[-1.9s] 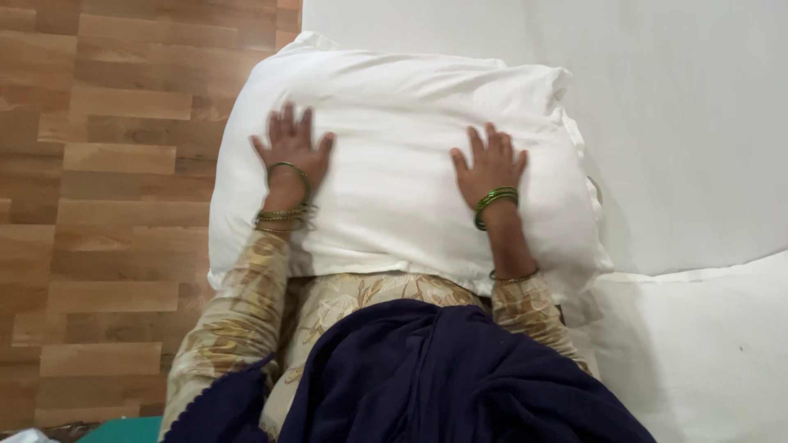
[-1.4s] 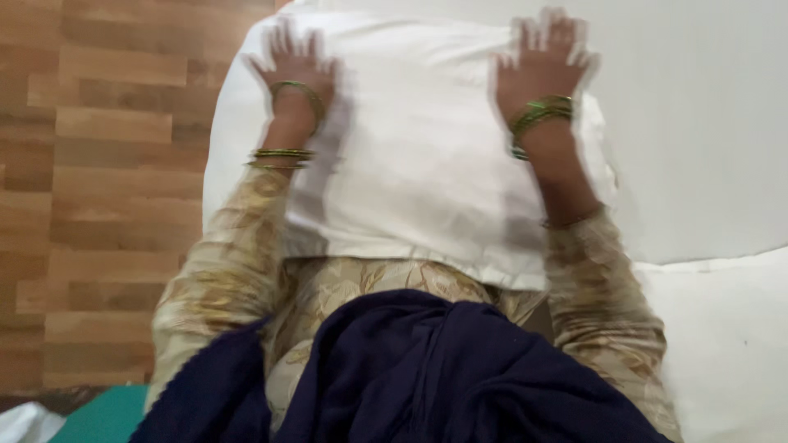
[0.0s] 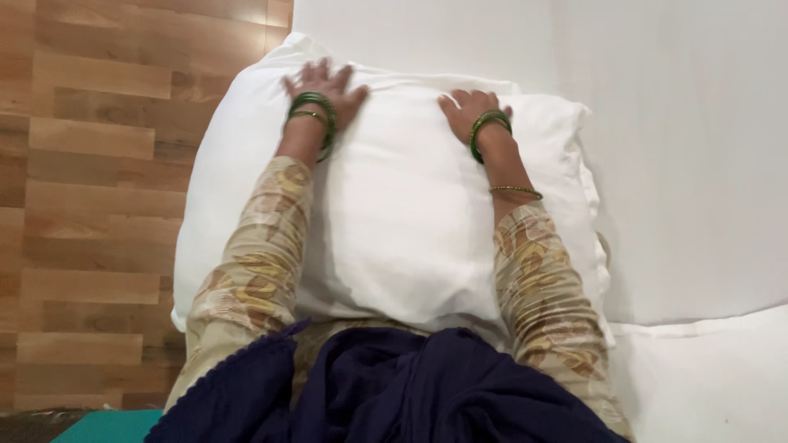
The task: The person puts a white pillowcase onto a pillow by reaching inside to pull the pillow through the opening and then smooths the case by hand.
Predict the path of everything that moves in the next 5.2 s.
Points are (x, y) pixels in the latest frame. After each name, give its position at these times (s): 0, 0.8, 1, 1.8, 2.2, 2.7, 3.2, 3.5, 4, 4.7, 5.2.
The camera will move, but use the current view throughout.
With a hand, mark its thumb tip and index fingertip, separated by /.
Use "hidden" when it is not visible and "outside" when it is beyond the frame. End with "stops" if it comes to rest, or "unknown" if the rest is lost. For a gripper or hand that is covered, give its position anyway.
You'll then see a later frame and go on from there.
pillow in white pillowcase: (392, 199) (396, 193) (403, 194) (402, 193) (398, 197) (394, 204) (412, 196) (417, 197) (420, 196) (427, 206) (415, 196)
left hand: (368, 90)/(349, 67) (261, 89)/(250, 101) (410, 134)/(404, 111) (239, 144)/(224, 146) (295, 140)/(275, 120) (339, 183)/(312, 148) (214, 208)/(185, 203) (386, 233)/(374, 196) (299, 220)/(270, 192) (415, 215)/(403, 176) (239, 182)/(232, 183)
right hand: (442, 100)/(452, 94) (460, 95)/(477, 81) (415, 144)/(424, 113) (473, 134)/(491, 119) (412, 173)/(422, 139) (459, 193)/(479, 164) (576, 198)/(599, 183) (405, 253)/(414, 216) (571, 243)/(592, 225) (461, 214)/(474, 188) (581, 210)/(601, 197)

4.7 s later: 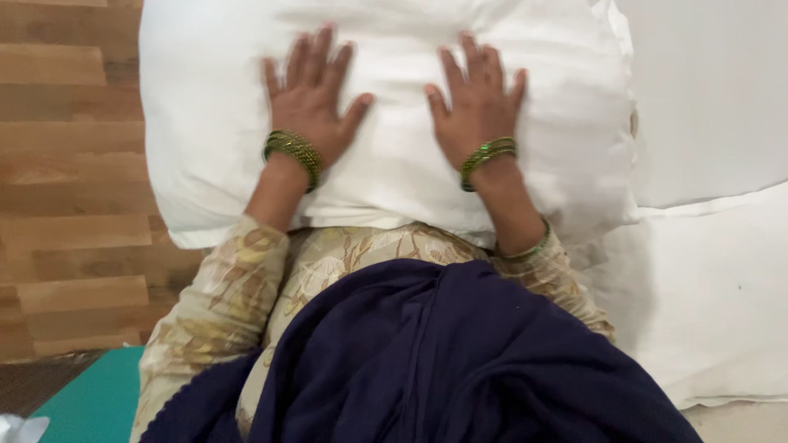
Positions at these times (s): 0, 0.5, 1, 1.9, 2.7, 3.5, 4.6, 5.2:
pillow in white pillowcase: (388, 84) (376, 72) (360, 61) (348, 81) (363, 87) (364, 84) (392, 61) (400, 47)
left hand: (373, 96)/(353, 43) (147, 71)/(144, 75) outside outside outside/(111, 24) outside outside (165, 109)/(187, 119)
right hand: (431, 91)/(447, 53) (581, 71)/(607, 53) outside outside outside outside outside (581, 73)/(618, 47)

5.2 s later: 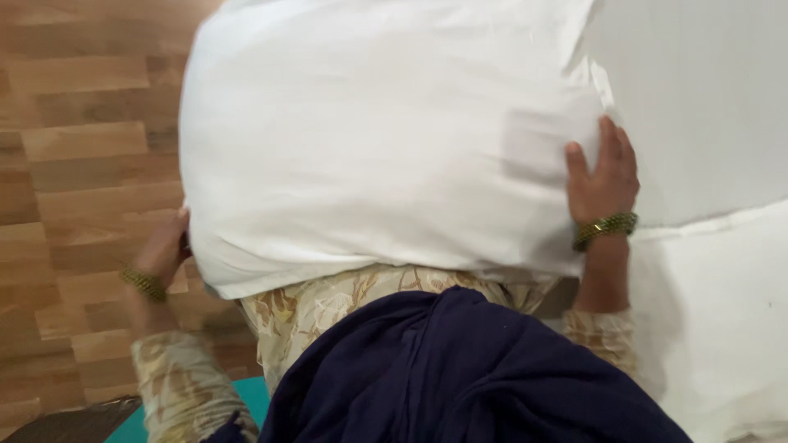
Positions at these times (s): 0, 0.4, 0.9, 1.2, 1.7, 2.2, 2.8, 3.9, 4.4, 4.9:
pillow in white pillowcase: (396, 129) (396, 140) (420, 141) (432, 148) (423, 147) (424, 146) (428, 145) (426, 145) (418, 157) (407, 146)
left hand: (186, 207)/(206, 209) (193, 251)/(198, 247) (140, 215)/(132, 203) (194, 233)/(177, 207) (409, 269)/(411, 254) (399, 252)/(408, 237) (406, 267)/(402, 251) (327, 281)/(330, 273) (363, 221)/(361, 193) (317, 185)/(308, 155)
right hand: (571, 147)/(605, 118) (624, 198)/(630, 179) (725, 134)/(725, 128) (696, 207)/(701, 195) (479, 242)/(486, 244) (486, 235)/(495, 242) (443, 262)/(453, 261) (367, 279)/(368, 273) (450, 195)/(458, 164) (682, 211)/(654, 187)

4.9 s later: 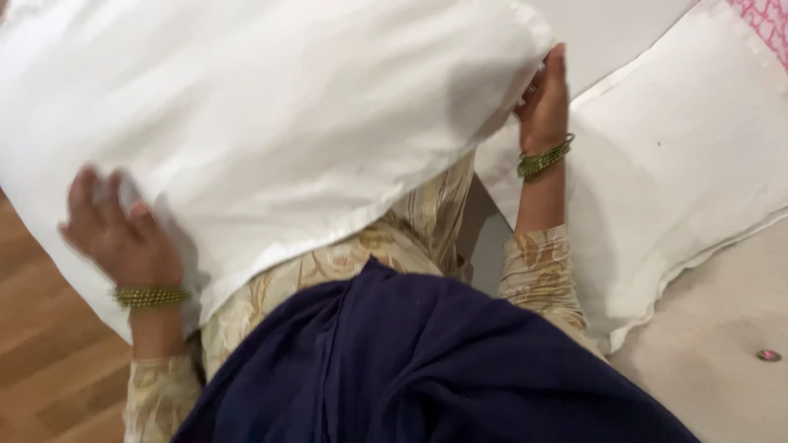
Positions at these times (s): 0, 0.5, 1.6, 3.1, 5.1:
pillow in white pillowcase: (252, 111) (250, 115) (113, 106) (140, 133) (40, 31)
left hand: (142, 202)/(119, 172) (207, 235)/(152, 176) (99, 299)/(49, 301) (401, 160)/(402, 132) outside
right hand: (557, 59)/(526, 43) (458, 176)/(445, 141) (232, 242)/(198, 215) unknown

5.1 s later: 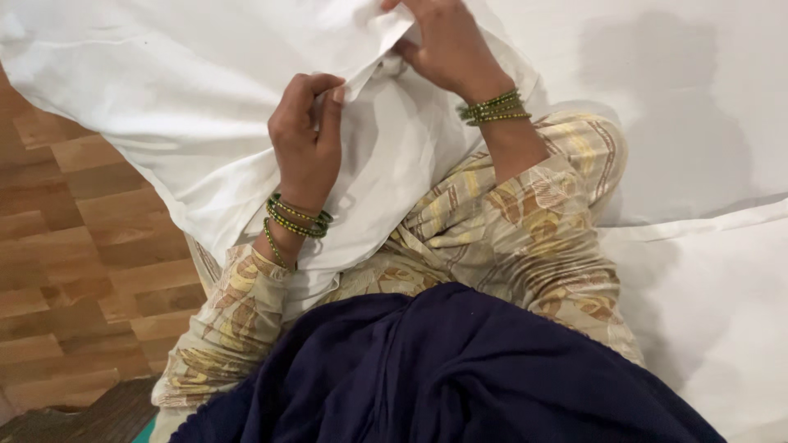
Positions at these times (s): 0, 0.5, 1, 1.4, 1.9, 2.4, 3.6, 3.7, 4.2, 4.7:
pillow in white pillowcase: (252, 68) (269, 70) (275, 76) (257, 115) (245, 129) (264, 121) (271, 171) (263, 171) (260, 174) (257, 155)
left hand: (337, 86)/(336, 84) (346, 96)/(344, 95) (258, 174)/(248, 156) (244, 180)/(233, 171) (251, 210)/(240, 208) (281, 243)/(261, 241) (313, 237)/(298, 224) (336, 222)/(312, 202) (345, 125)/(338, 104) (363, 136)/(361, 131)

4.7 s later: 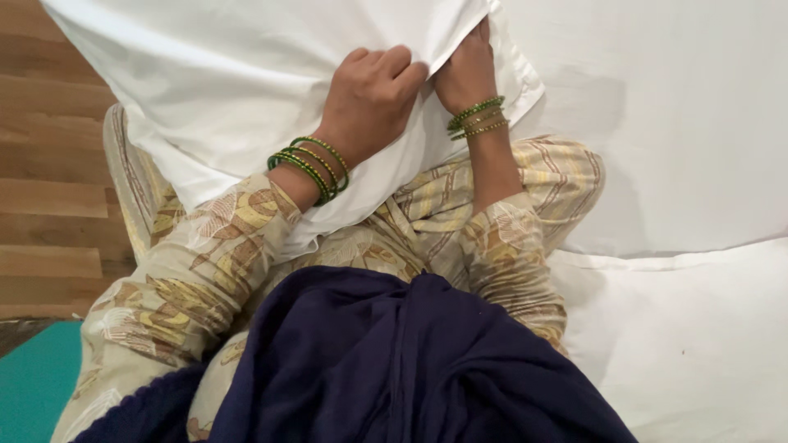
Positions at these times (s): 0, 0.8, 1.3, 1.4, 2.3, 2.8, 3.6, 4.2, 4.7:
pillow in white pillowcase: (271, 52) (291, 66) (299, 70) (303, 69) (291, 78) (290, 68) (292, 63) (339, 59) (331, 7)
left hand: (414, 84)/(418, 77) (390, 114)/(396, 101) (326, 150)/(325, 139) (329, 160)/(326, 137) (273, 206)/(266, 194) (233, 195)/(221, 194) (253, 232)/(252, 219) (229, 173)/(236, 149) (435, 108)/(444, 63)
right hand: (435, 54)/(433, 24) (477, 44)/(475, 33) (458, 77)/(459, 49) (420, 105)/(413, 78) (357, 132)/(347, 130) (337, 150)/(320, 135) (318, 164)/(311, 160) (536, 30)/(514, 51) (515, 7)/(510, 20)

